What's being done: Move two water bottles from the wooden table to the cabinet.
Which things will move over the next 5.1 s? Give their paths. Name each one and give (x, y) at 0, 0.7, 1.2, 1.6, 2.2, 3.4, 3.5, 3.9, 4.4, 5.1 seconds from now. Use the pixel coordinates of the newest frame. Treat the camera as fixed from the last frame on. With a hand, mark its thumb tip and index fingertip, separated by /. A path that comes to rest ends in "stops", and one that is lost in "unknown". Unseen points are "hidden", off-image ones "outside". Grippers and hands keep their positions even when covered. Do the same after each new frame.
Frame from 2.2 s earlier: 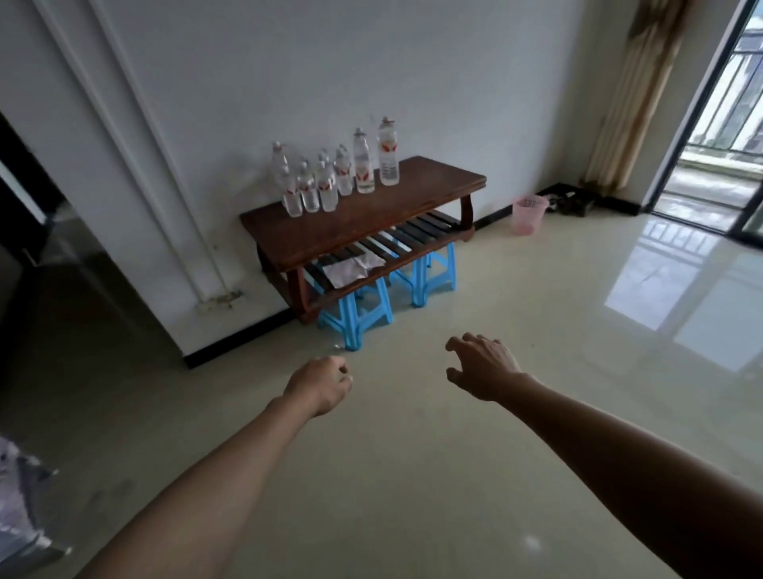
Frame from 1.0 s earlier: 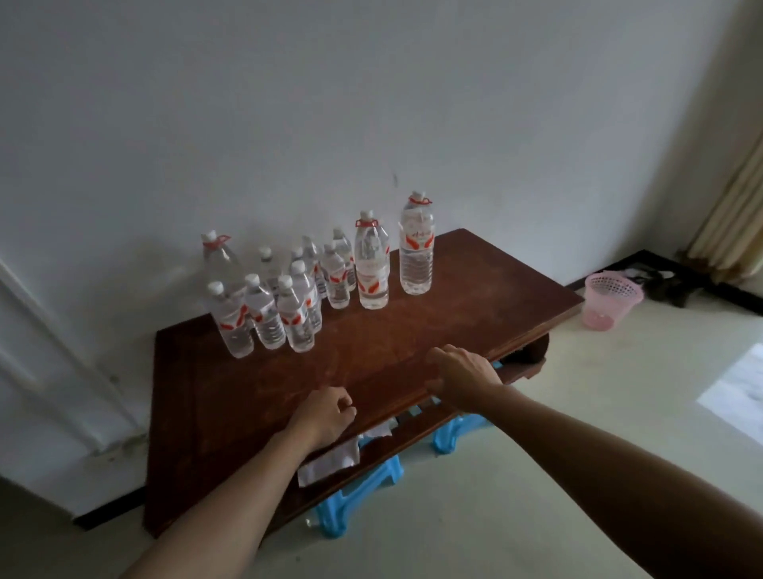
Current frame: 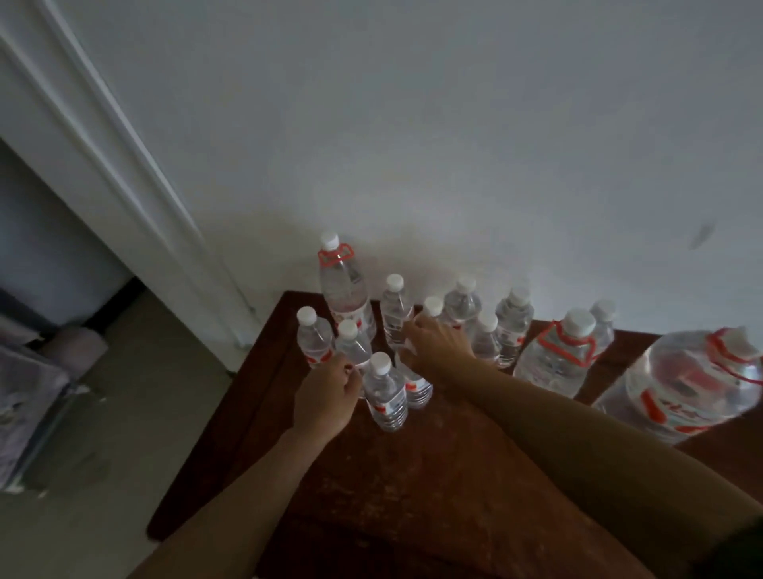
small white-capped water bottle: (385, 394) (384, 402) (308, 463) outside outside hidden hidden hidden hidden hidden
small white-capped water bottle: (412, 382) (430, 383) (421, 407) (211, 512) outside hidden hidden hidden hidden hidden
left hand: (358, 365)/(354, 366) (391, 369)/(372, 369) (300, 430)/(278, 437) outside unknown
right hand: (399, 344)/(404, 327) (436, 361)/(454, 358) (390, 377)/(402, 365) (148, 520)/(169, 497) outside unknown

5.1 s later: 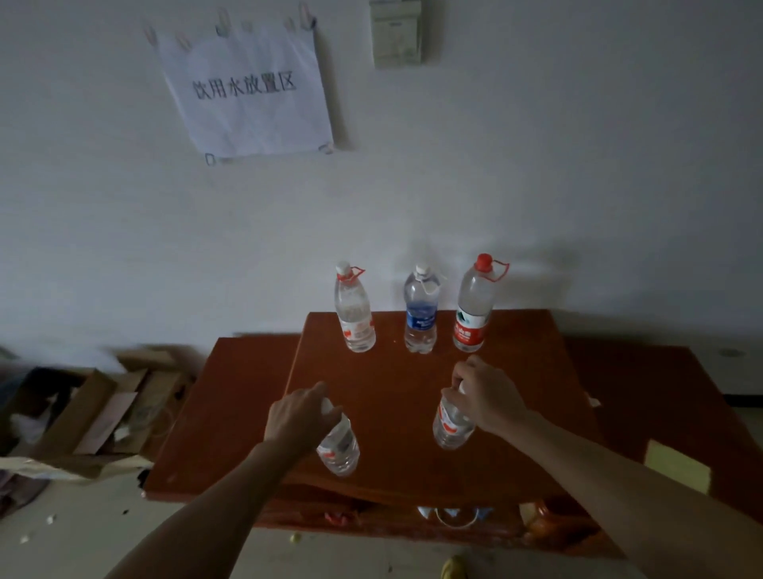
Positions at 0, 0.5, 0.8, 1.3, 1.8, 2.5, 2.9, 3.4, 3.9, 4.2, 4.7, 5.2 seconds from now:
small white-capped water bottle: (337, 444) (334, 352) (336, 347) (335, 342) (353, 342) stops
small white-capped water bottle: (454, 420) (393, 342) (399, 350) (399, 351) (409, 333) stops
left hand: (344, 404)/(330, 402) (332, 322)/(323, 320) (333, 318)/(326, 316) (327, 331)/(323, 313) (222, 453)/(211, 450) unknown
right hand: (443, 391)/(456, 384) (386, 312)/(392, 312) (386, 315)/(390, 312) (389, 328)/(391, 310) (288, 369)/(283, 361) unknown

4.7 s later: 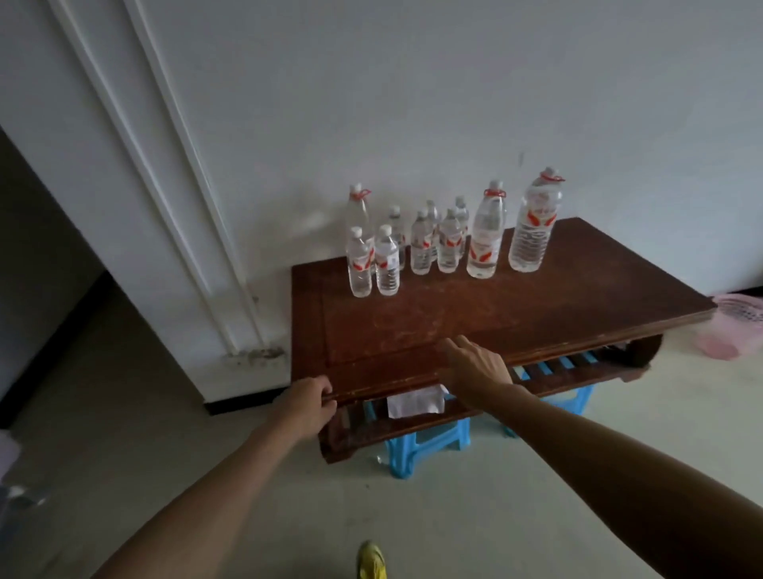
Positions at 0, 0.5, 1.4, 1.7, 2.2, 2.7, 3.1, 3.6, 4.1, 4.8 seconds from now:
small white-capped water bottle: (359, 263) (359, 263) (360, 263) (350, 269) (238, 344) outside outside hidden hidden hidden
small white-capped water bottle: (387, 261) (387, 261) (395, 259) (390, 259) (299, 290) (24, 517) outside hidden hidden hidden
left hand: (337, 396)/(331, 388) (339, 261)/(336, 257) (363, 228)/(352, 232) (340, 238)/(332, 245) (216, 305)/(203, 314) outside unknown
right hand: (439, 368)/(440, 348) (405, 239)/(408, 230) (396, 226)/(405, 223) (379, 228)/(387, 226) (270, 260)/(277, 257) outside outside unknown

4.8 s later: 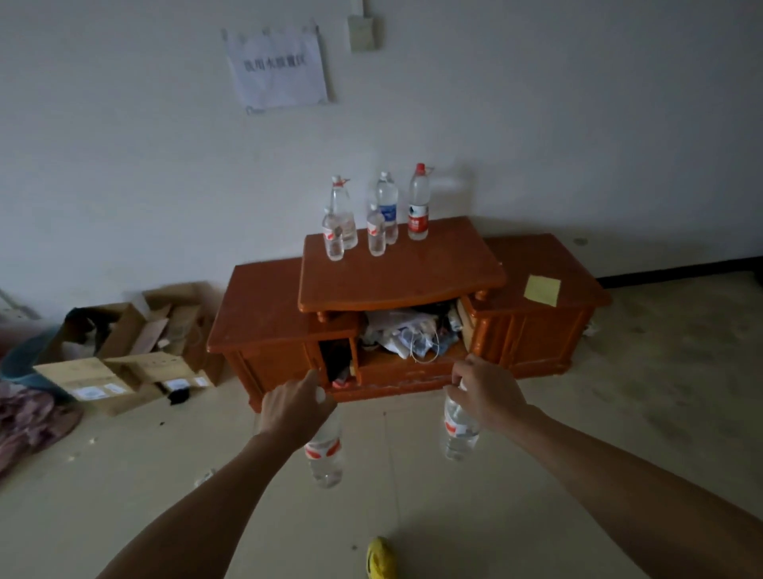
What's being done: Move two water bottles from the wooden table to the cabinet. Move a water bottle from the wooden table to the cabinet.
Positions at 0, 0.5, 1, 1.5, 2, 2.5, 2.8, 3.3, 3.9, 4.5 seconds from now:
small white-capped water bottle: (323, 448) (348, 264) (363, 212) (362, 211) (363, 213) (371, 214) (371, 214) hidden hidden hidden
small white-capped water bottle: (460, 429) (430, 278) (416, 215) (402, 213) (400, 211) (413, 208) (413, 208) hidden hidden hidden
left hand: (333, 393)/(318, 392) (351, 241)/(340, 240) (361, 204)/(352, 201) (363, 204)/(357, 204) (363, 210)/(358, 205) (343, 219)/(340, 223) (300, 263)/(292, 267) outside unknown
right hand: (446, 391)/(458, 389) (424, 251)/(433, 250) (411, 203)/(417, 202) (401, 202)/(406, 202) (402, 202)/(402, 195) (378, 198)/(376, 197) (327, 227)/(322, 228) (169, 464)/(141, 474) unknown

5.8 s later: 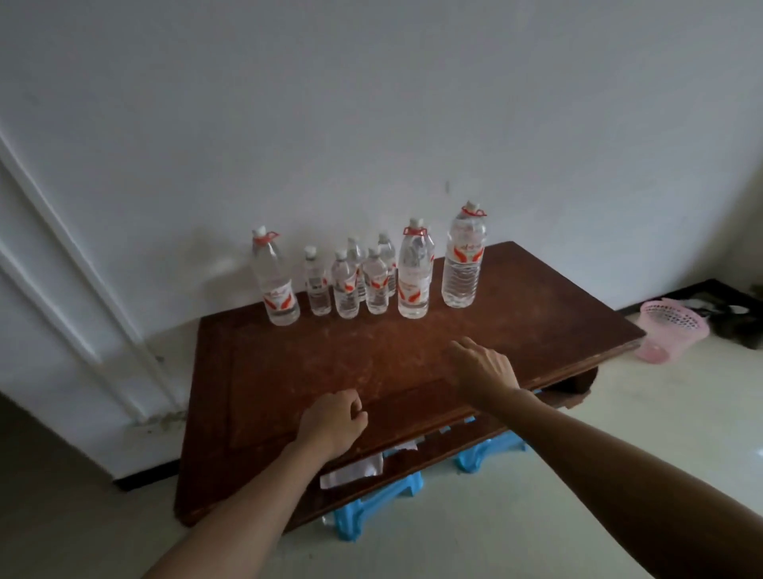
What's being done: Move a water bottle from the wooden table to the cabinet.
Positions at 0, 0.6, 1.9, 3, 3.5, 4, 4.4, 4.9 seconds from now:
large water bottle with red handle: (464, 255) (464, 255) (516, 280) outside hidden hidden hidden hidden
left hand: (366, 409)/(359, 412) (439, 299)/(434, 301) (477, 260)/(465, 271) outside unknown
right hand: (440, 364)/(446, 355) (478, 204)/(483, 191) (559, 242)/(559, 249) outside unknown

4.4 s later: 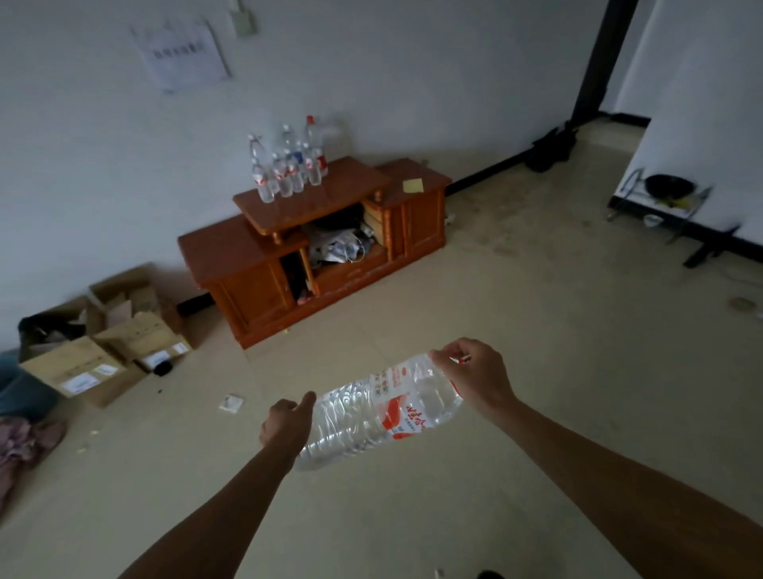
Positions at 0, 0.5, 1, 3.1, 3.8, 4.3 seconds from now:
large water bottle with red handle: (376, 409) (376, 239) (350, 185) (328, 127) (334, 121) hidden
left hand: (310, 393)/(304, 412) (332, 246)/(331, 262) (318, 193)/(320, 210) (328, 159)/(330, 160) (311, 148)/(311, 152) (313, 173)/(310, 180)
right hand: (433, 353)/(440, 360) (405, 200)/(410, 205) (366, 152)/(372, 157) (323, 118)/(326, 121) (312, 117)/(309, 116) (302, 153)/(293, 156)

